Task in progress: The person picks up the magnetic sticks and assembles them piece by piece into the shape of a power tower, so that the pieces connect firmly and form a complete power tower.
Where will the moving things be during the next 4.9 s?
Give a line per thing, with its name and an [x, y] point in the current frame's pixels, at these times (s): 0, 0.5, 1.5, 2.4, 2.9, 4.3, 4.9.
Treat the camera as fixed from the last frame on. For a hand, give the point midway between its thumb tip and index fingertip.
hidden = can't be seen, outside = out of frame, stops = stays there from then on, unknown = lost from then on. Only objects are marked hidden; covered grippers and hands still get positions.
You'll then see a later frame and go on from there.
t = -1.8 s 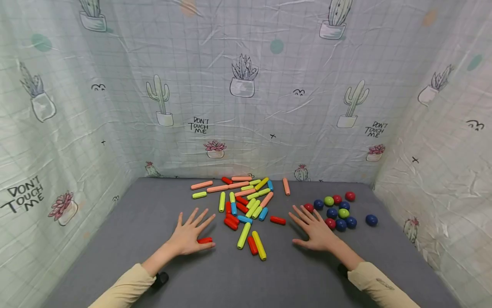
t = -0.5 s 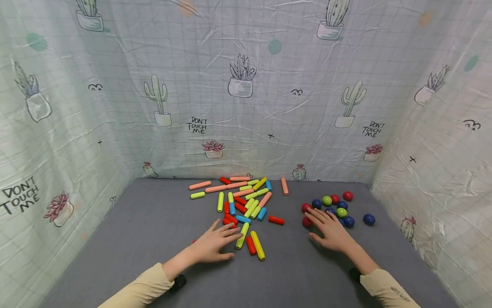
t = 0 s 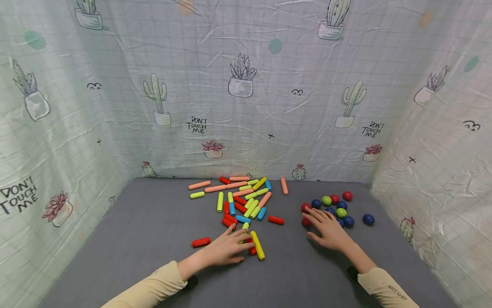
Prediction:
short red magnetic stick: [251, 246] [252, 251] [264, 249] [277, 240] [280, 242] [277, 246] [274, 247]
red magnetic ball: [306, 222] [306, 222] [307, 224] [291, 237] [288, 237] [283, 234] [274, 232]
left hand: [248, 253] [249, 254] [261, 250] [275, 243] [276, 246] [277, 248] [274, 250]

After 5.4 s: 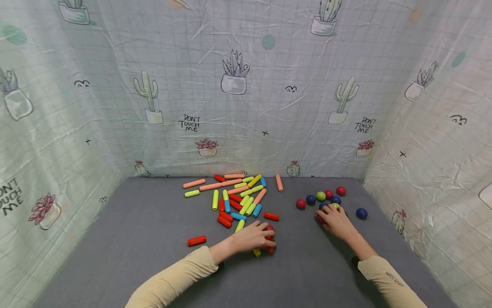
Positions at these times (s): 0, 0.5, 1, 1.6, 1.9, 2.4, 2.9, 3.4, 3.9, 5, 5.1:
short red magnetic stick: [271, 245] [275, 239] [278, 236] [276, 239] [273, 242] [273, 243] [271, 243] [273, 243] [272, 241] [274, 244] [274, 245]
red magnetic ball: [320, 217] [295, 232] [285, 240] [281, 245] [273, 253] [273, 254] [273, 253] [276, 252] [276, 253] [280, 254] [283, 255]
short red magnetic stick: [271, 216] [271, 216] [271, 216] [271, 216] [271, 216] [271, 216] [276, 215] [283, 225] [281, 225] [276, 228] [274, 228]
left hand: [269, 246] [272, 236] [274, 235] [273, 237] [271, 240] [271, 242] [269, 240] [272, 241] [272, 236] [272, 242] [272, 243]
right hand: [317, 221] [292, 235] [282, 243] [283, 242] [286, 227] [272, 214] [274, 216] [280, 226] [277, 227] [290, 212] [293, 208]

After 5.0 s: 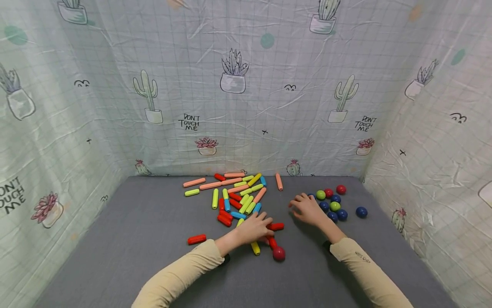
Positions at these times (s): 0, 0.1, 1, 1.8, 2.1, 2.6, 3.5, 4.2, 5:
red magnetic ball: [279, 253] [282, 254] [283, 254] [287, 252] [292, 251] [295, 245] [294, 244] [294, 244] [293, 240]
short red magnetic stick: [275, 227] [274, 227] [273, 225] [273, 225] [272, 226] [267, 231] [266, 235] stops
red magnetic ball: hidden hidden [286, 213] [281, 218] [277, 218] [267, 221] [268, 221] hidden hidden
short blue magnetic stick: [257, 208] [257, 208] [257, 208] [257, 208] [257, 208] [257, 208] [278, 213] [276, 224] [274, 225]
left hand: [272, 241] [271, 242] [270, 242] [269, 240] [270, 242] [272, 250] [265, 227] [270, 222] [264, 227]
right hand: [290, 211] [293, 207] [283, 215] [279, 221] [275, 221] [262, 211] [276, 216] [278, 225] [290, 243]

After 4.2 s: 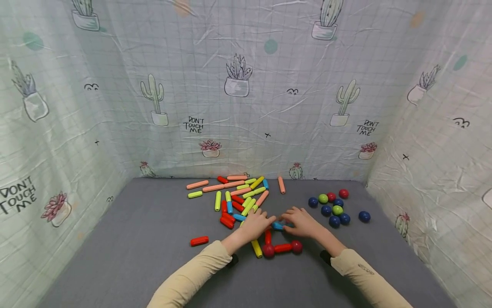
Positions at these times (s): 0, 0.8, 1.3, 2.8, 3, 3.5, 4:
red magnetic ball: [297, 246] [295, 242] [291, 236] stops
left hand: [272, 224] [266, 229] [266, 228] [273, 228] [266, 226] [235, 220] [226, 226]
right hand: [280, 227] [292, 246] [289, 238] stops

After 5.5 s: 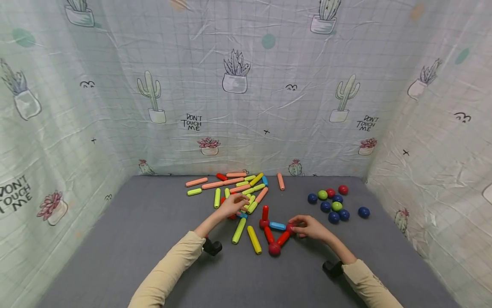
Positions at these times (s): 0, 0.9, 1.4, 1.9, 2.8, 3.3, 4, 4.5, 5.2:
short red magnetic stick: [284, 238] [284, 238] [284, 238] [283, 238] [269, 226] [262, 224] stops
red magnetic ball: [274, 249] [274, 249] [274, 249] [276, 250] [258, 219] [253, 214] stops
red magnetic ball: [291, 228] [291, 228] [291, 228] [290, 228] [281, 233] [270, 234] stops
short red magnetic stick: [269, 235] [269, 235] hidden hidden [269, 215] stops
red magnetic ball: [264, 223] [264, 223] [264, 223] [265, 223] [280, 210] stops
short red magnetic stick: [265, 213] [265, 213] [265, 213] [266, 213] [284, 203] stops
short red magnetic stick: hidden [245, 216] [276, 238] [275, 240] [259, 211] [255, 208] stops
short red magnetic stick: [199, 237] [199, 237] [199, 237] [199, 237] [199, 237] [200, 238] [254, 222] [272, 225] [273, 224]
left hand: [247, 201] [246, 216] [277, 237] [275, 245] [231, 218] [199, 243] [256, 226] [273, 226] [253, 208]
right hand: [289, 227] [288, 227] [288, 227] [289, 228] [283, 230] [276, 232] [290, 213] [287, 209] [282, 205]

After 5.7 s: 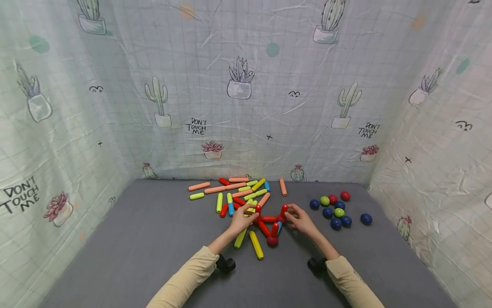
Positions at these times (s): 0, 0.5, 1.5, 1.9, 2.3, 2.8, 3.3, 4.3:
dark blue magnetic ball: [314, 204] [314, 204] [314, 204] [312, 204] [309, 202] [266, 200] stops
dark blue magnetic ball: [327, 213] [327, 213] [327, 213] [327, 213] [327, 213] [327, 213] [317, 211] [294, 207]
right hand: [283, 211] [286, 213] [305, 205] [310, 203] [304, 202] [264, 201] [293, 201] [291, 208]

